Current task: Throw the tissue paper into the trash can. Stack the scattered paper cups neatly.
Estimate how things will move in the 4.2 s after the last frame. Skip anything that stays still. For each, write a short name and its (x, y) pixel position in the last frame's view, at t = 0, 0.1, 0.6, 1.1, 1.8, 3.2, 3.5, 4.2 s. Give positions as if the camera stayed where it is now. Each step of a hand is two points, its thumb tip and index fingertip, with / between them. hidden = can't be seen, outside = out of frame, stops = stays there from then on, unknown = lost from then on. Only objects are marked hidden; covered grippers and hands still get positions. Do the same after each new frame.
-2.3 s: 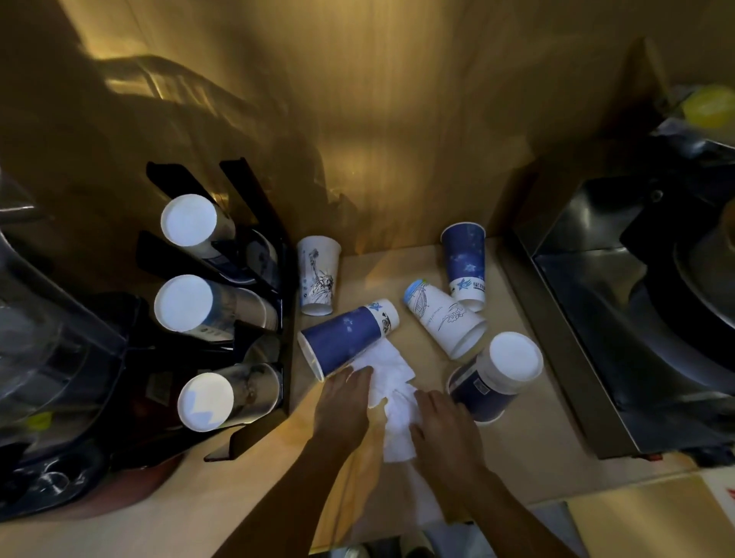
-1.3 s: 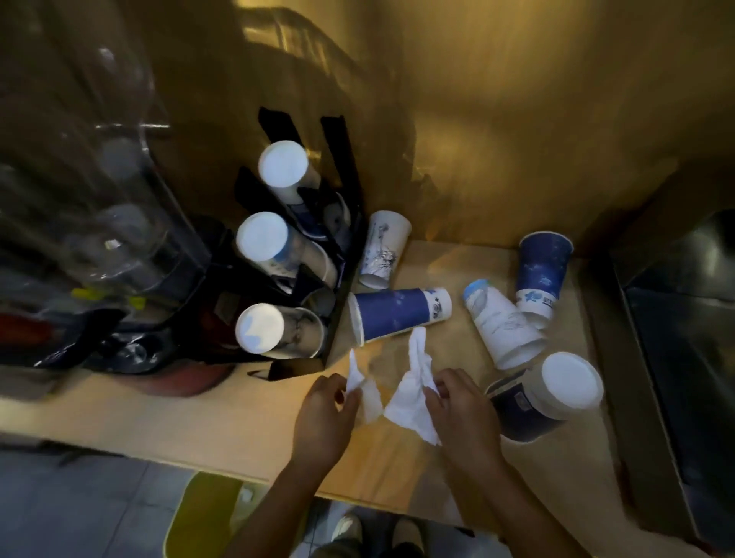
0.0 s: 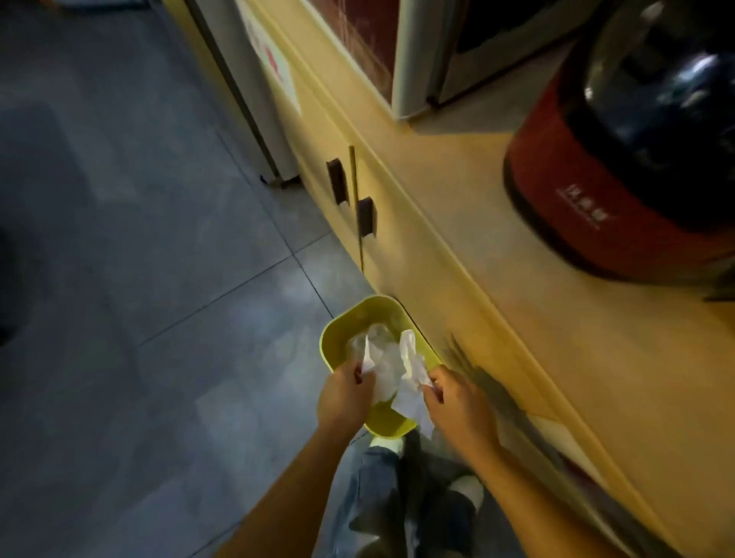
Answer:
large white tissue: (411, 380) (409, 378) (397, 382) (386, 370) (386, 370) hidden hidden hidden
left hand: (368, 365)/(371, 377) (363, 365)/(366, 370) (368, 382)/(358, 360) (364, 373)/(348, 362) (431, 230)/(395, 181) unknown
right hand: (421, 381)/(425, 381) (416, 374)/(421, 377) (407, 381)/(408, 382) (399, 370)/(407, 356) (465, 269)/(488, 207) unknown

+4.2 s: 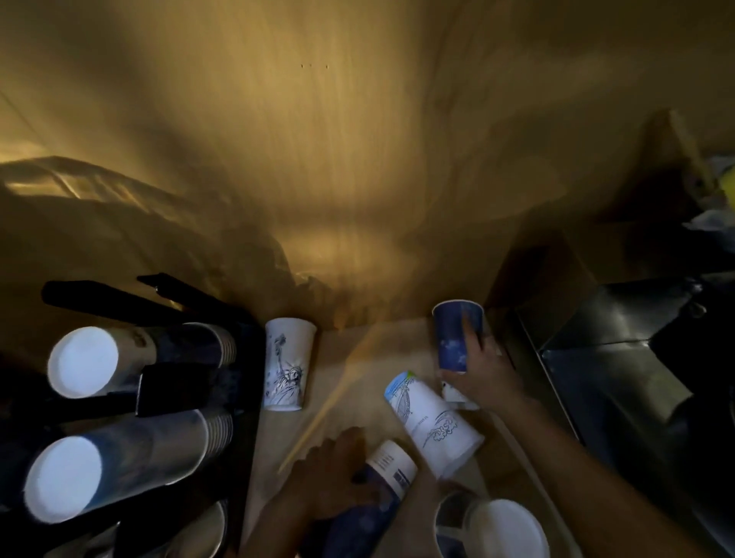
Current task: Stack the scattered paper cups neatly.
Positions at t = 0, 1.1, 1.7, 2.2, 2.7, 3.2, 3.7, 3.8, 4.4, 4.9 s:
blue paper cup with white base: (370, 500) (328, 422) (333, 395) (343, 427) hidden hidden hidden hidden hidden hidden
blue paper cup with white base: (458, 349) (455, 342) (416, 287) (340, 366) (348, 385) (358, 338) stops
white paper cup with black drawing: (287, 364) (287, 364) (287, 364) (287, 364) (287, 364) (287, 364) (288, 338) (289, 343) (311, 407) (302, 417)
white paper cup with light blue band: (433, 423) (433, 423) (433, 423) (433, 423) (433, 423) (433, 423) (433, 423) (435, 420) (432, 439) (424, 441)
left hand: (386, 498)/(362, 427) (359, 439)/(319, 390) (360, 406)/(322, 359) (347, 428)/(328, 389) (362, 407)/(333, 354) (367, 351)/(345, 312) (319, 357)/(289, 332) (307, 361)/(272, 343) (334, 446)/(288, 438) (308, 434)/(259, 396)
right hand: (437, 370)/(465, 313) (454, 337)/(482, 297) (433, 264)/(465, 228) (326, 363)/(331, 303) (358, 386)/(348, 349) (360, 339)/(359, 307) (397, 350)/(397, 313) (404, 376)/(411, 340) (408, 447)/(400, 374) (400, 443)/(395, 398)

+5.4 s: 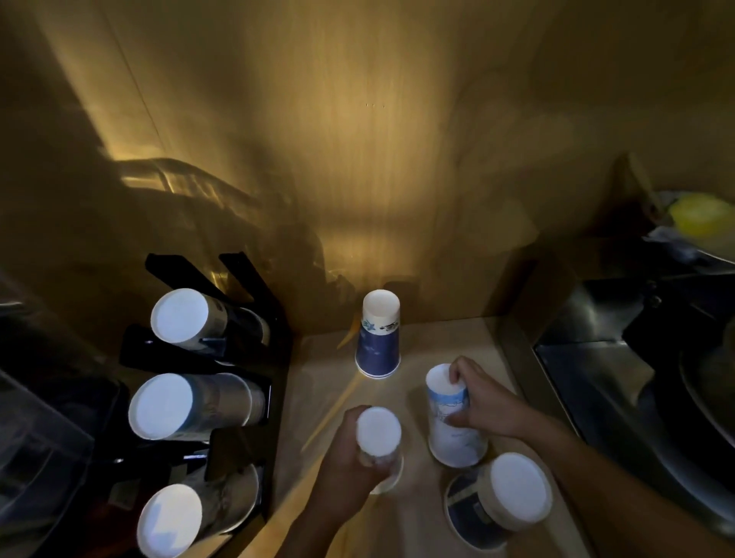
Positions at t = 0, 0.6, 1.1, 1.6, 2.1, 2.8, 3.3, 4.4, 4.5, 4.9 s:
white paper cup with black drawing: (379, 446) (388, 416) hidden hidden hidden hidden hidden hidden hidden hidden
white paper cup with light blue band: (452, 415) (434, 345) (405, 405) (432, 374) (440, 347) (445, 356) stops
blue paper cup with white stripe: (497, 500) (497, 500) (497, 500) (497, 500) (497, 500) (482, 496) (479, 494) (395, 437) (405, 431) (415, 443)
white illustrated paper cup with blue band: hidden hidden hidden hidden hidden hidden hidden (475, 462) (477, 441) (470, 423)
left hand: (400, 465)/(383, 416) (406, 435)/(377, 386) (409, 444)/(372, 388) (435, 383)/(434, 351) (436, 357)/(440, 325) (540, 540)/(536, 458) (539, 535)/(527, 478) (381, 446)/(393, 453) (392, 448)/(402, 465) (395, 448)/(375, 451)
right hand: (443, 414)/(448, 379) (436, 352)/(454, 300) (400, 414)/(395, 369) (421, 383)/(421, 352) (436, 351)/(434, 324) (498, 443)/(495, 417) (503, 477)/(499, 449) (499, 454)/(504, 453) (502, 435)/(514, 445) (502, 421)/(512, 436)

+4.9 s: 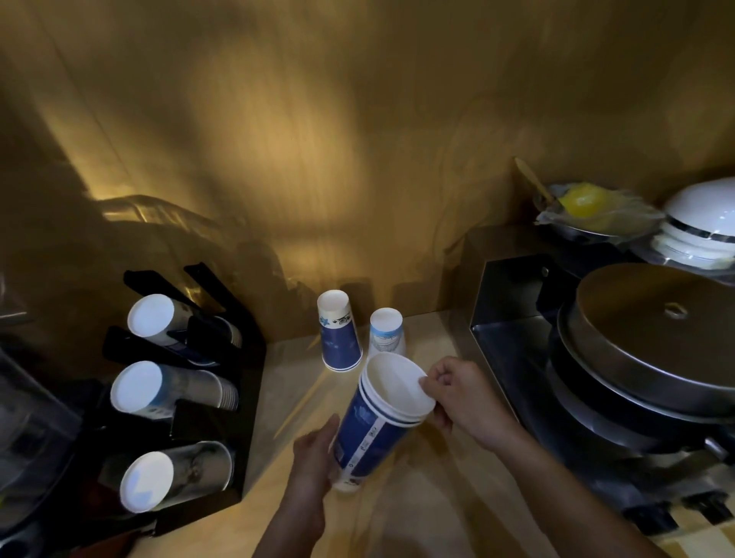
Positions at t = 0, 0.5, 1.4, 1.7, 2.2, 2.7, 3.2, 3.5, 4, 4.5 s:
blue paper cup with white stripe: (376, 423) (362, 452) (354, 451) (337, 450) (329, 446) (316, 449) (321, 446) (318, 439) (313, 424) (331, 426)
white illustrated paper cup with blue band: (399, 385) (361, 386) (347, 356) (321, 355) (307, 342) (351, 342) (405, 303) (396, 293) (371, 326) (371, 326)
left hand: (336, 411)/(326, 422) (387, 472)/(341, 397) (362, 463)/(320, 377) (346, 435)/(303, 359) (338, 443)/(294, 364) (320, 456)/(289, 368) (321, 460)/(288, 376) (318, 456)/(289, 376) (318, 425)/(280, 360) (341, 419)/(309, 360)
right hand: (417, 376)/(423, 387) (376, 370)/(370, 353) (360, 332)/(361, 349) (329, 340)/(334, 355) (334, 333)/(317, 306) (380, 367)/(362, 311) (388, 334)/(424, 291) (379, 320)/(414, 285) (386, 369)/(391, 362) (331, 360)/(323, 357)

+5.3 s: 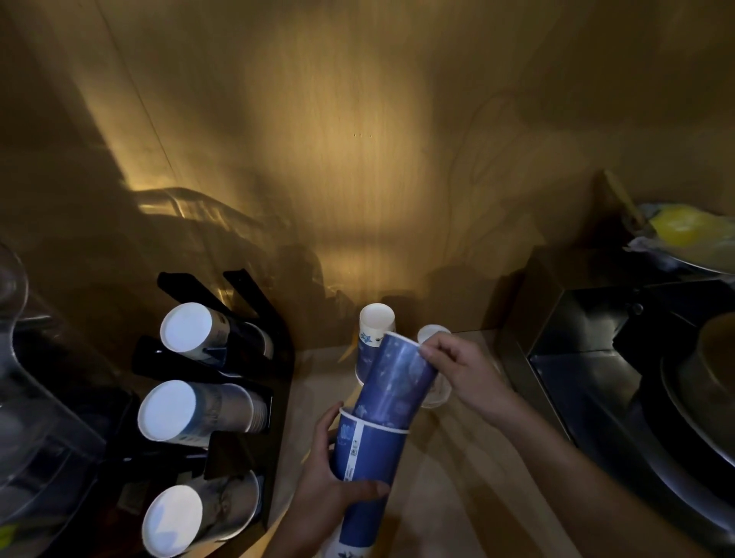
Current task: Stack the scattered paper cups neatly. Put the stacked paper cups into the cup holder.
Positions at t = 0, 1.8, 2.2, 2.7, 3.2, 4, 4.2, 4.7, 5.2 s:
blue patterned paper cup: (396, 382) (333, 391) (305, 306) (169, 253) (184, 279) (195, 314) (202, 314) stops
left hand: (388, 501)/(351, 405) (323, 407)/(309, 371) (239, 334)/(219, 297) (97, 278)/(114, 263) (87, 293)/(138, 283) (190, 329)/(193, 323) (243, 315)/(234, 297) (407, 357)/(398, 320) (437, 386)/(429, 349)
right hand: (419, 345)/(415, 362) (332, 424)/(340, 340) (276, 377)/(296, 305) (148, 329)/(181, 265) (185, 342)/(202, 278) (197, 320)/(200, 306) (242, 300)/(240, 294) (430, 317)/(437, 308) (427, 372)/(438, 340)

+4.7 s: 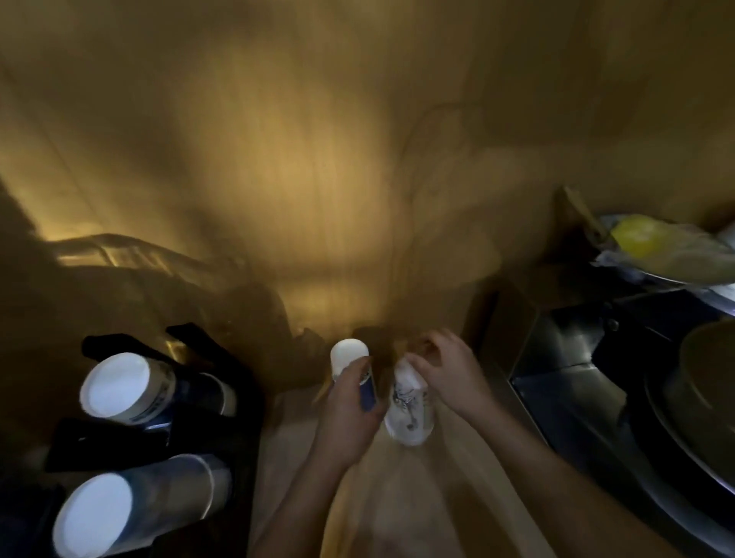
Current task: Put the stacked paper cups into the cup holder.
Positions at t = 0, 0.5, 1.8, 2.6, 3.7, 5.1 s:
blue paper cup with white base: (353, 370) (353, 370) (353, 370) (353, 370) (353, 370) (338, 365)
white illustrated paper cup with blue band: (409, 403) (417, 399) (76, 405) (28, 525) (113, 515) (113, 515)
left hand: (385, 399)/(373, 358) (420, 423)/(408, 382) (139, 424)/(87, 330) (63, 551)/outside (209, 393)/(173, 345) (352, 385)/(331, 333)
right hand: (406, 351)/(413, 339) (409, 410)/(417, 371) (85, 421)/(125, 297) outside (249, 380)/(242, 364) (325, 380)/(334, 338)

